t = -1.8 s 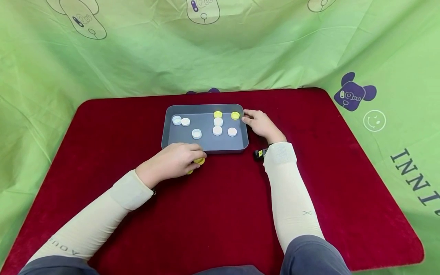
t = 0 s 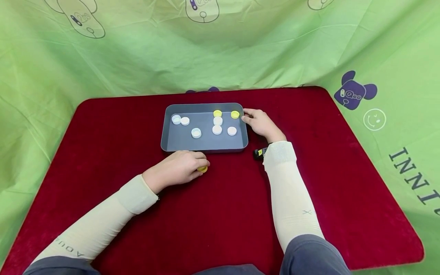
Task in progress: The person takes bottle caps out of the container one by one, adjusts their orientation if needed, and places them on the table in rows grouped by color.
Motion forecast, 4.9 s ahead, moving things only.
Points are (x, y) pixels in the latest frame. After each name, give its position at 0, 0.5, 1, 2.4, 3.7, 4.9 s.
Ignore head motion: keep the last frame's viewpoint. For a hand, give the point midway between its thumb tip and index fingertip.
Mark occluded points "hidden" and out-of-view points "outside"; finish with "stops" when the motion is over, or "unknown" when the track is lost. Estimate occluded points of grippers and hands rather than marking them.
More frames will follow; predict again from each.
left hand: (209, 171) (208, 172) (208, 173) (210, 172) (215, 160) (215, 142)

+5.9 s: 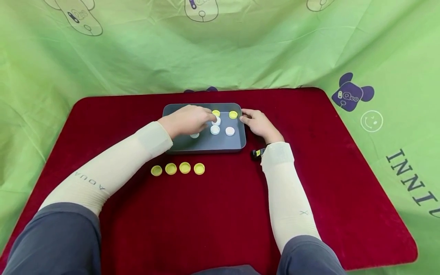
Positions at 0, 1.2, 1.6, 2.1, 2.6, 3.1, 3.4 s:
left hand: (214, 124) (219, 117) stops

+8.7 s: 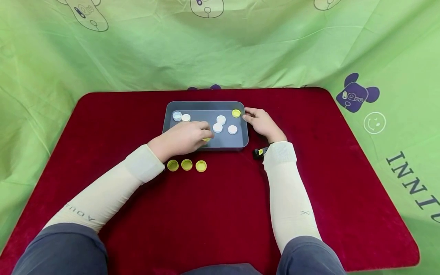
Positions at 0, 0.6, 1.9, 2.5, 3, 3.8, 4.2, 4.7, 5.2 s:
yellow bottle cap: (206, 139) (208, 142) (213, 154) (216, 158) (218, 162) (218, 165) stops
left hand: (213, 141) (213, 145) (220, 155) (221, 159) (224, 163) (224, 167) stops

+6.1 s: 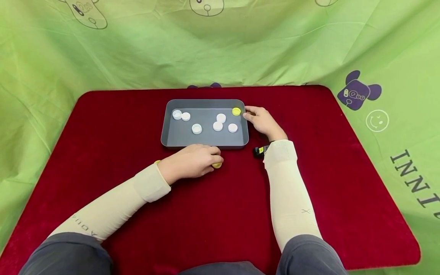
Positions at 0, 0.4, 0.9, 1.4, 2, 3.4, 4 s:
left hand: (219, 166) (215, 162) (215, 153) (217, 140) (219, 131) (232, 118) unknown

